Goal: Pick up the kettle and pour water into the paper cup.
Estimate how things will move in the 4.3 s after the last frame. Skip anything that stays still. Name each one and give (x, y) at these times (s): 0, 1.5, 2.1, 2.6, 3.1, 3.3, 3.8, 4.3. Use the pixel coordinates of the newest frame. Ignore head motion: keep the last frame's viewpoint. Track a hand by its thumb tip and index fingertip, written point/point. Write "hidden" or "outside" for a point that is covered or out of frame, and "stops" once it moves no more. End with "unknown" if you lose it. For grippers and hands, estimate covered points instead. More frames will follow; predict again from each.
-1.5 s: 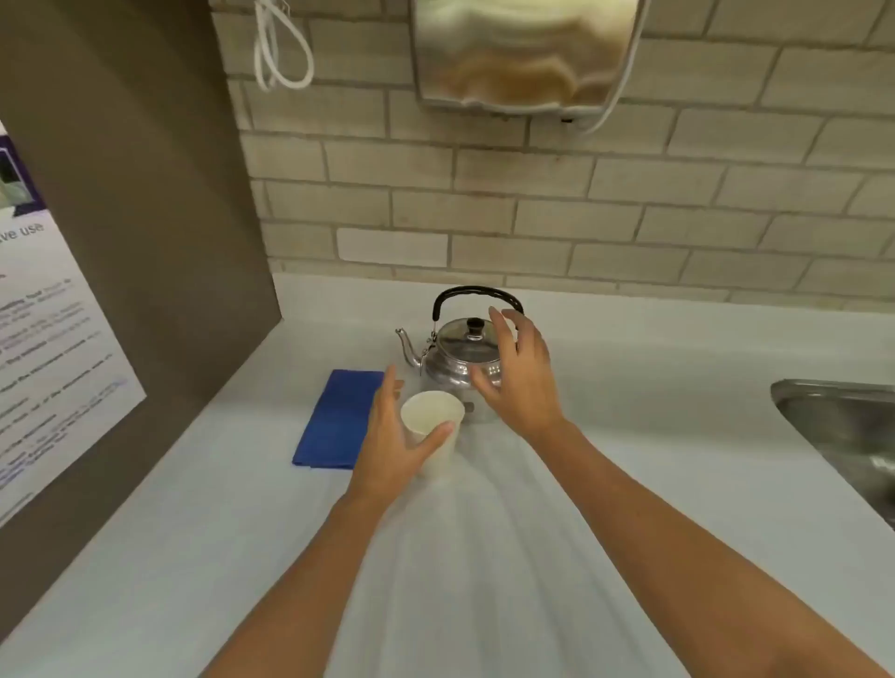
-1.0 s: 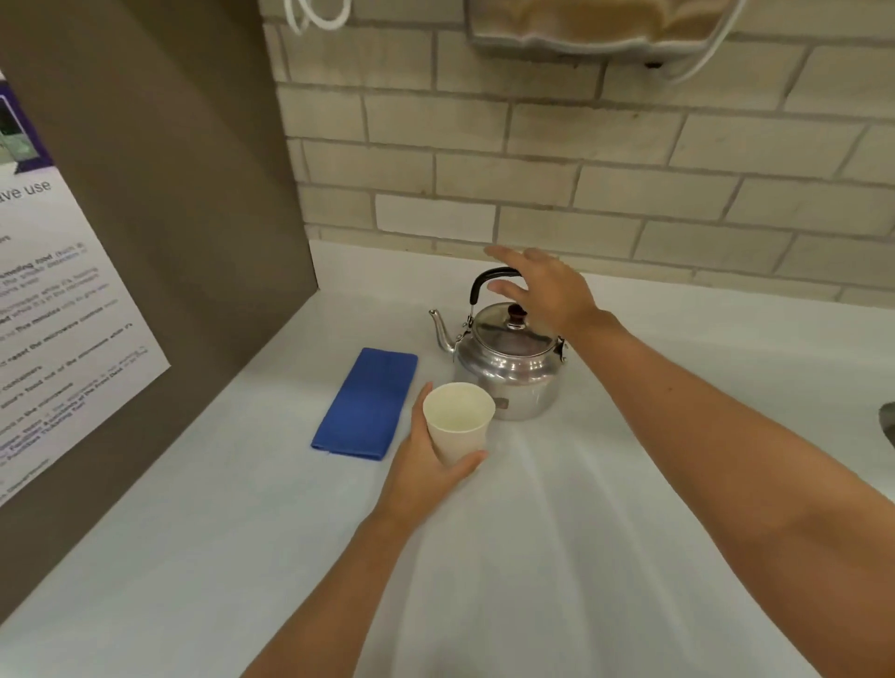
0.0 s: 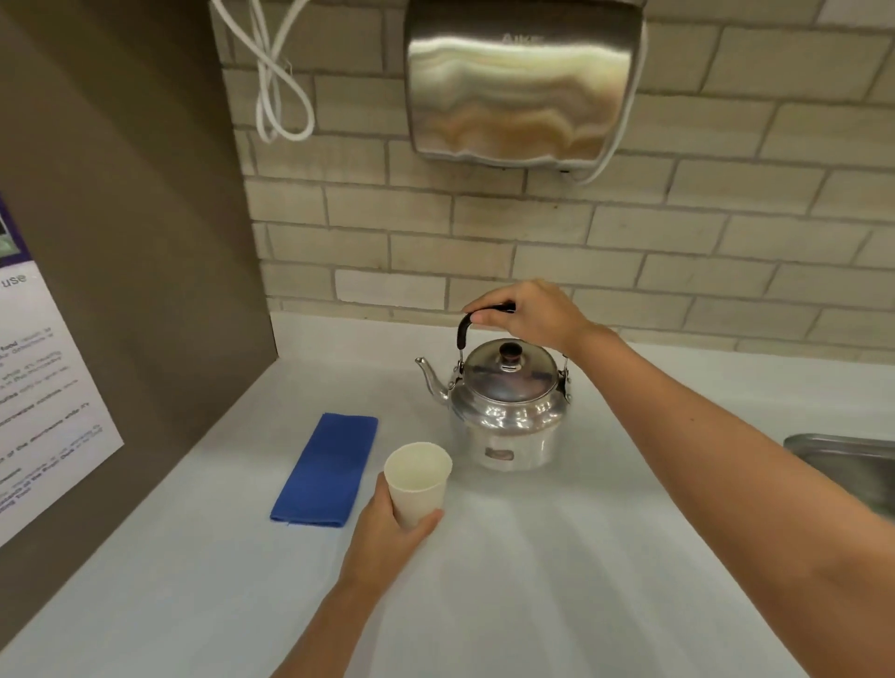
silver kettle with black handle: (508, 405) (558, 427) (575, 424) (577, 418) (573, 420) (574, 420) (568, 422) (542, 434)
right hand: (471, 317)/(465, 311) (434, 389)/(431, 377) (447, 388)/(443, 378) (446, 385)/(444, 374) (442, 390)/(438, 379) (442, 391)/(440, 380) (437, 393)/(433, 382) (489, 338)/(482, 329)

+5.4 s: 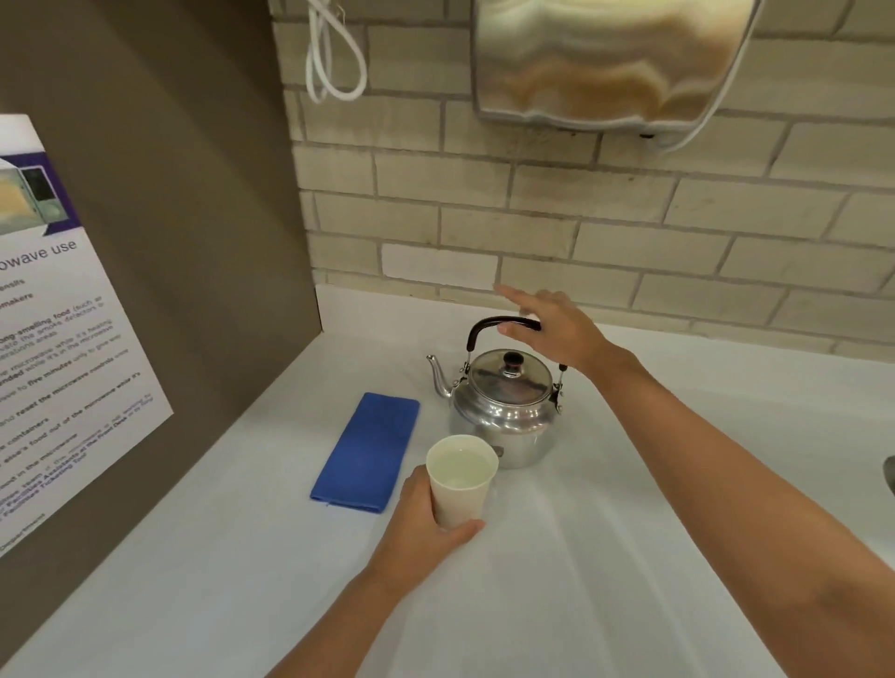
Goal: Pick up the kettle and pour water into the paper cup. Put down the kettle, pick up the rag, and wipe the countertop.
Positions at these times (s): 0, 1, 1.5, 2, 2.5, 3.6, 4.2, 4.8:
folded blue rag: (366, 452) (373, 451) (338, 507) (345, 627) (508, 673) (591, 570) (601, 600) (556, 621)
left hand: (486, 524)/(453, 462) (390, 433)/(398, 406) (361, 485)/(366, 446) (370, 597)/(347, 544) (525, 633)/(493, 568) (615, 540)/(594, 493) (629, 566)/(597, 513) (586, 587)/(560, 529)
right hand: (500, 326)/(495, 291) (541, 553)/(548, 514) (542, 554)/(546, 516) (611, 583)/(598, 542) (655, 585)/(645, 547) (697, 564)/(690, 528) (686, 548)/(689, 517) (638, 569)/(636, 532)

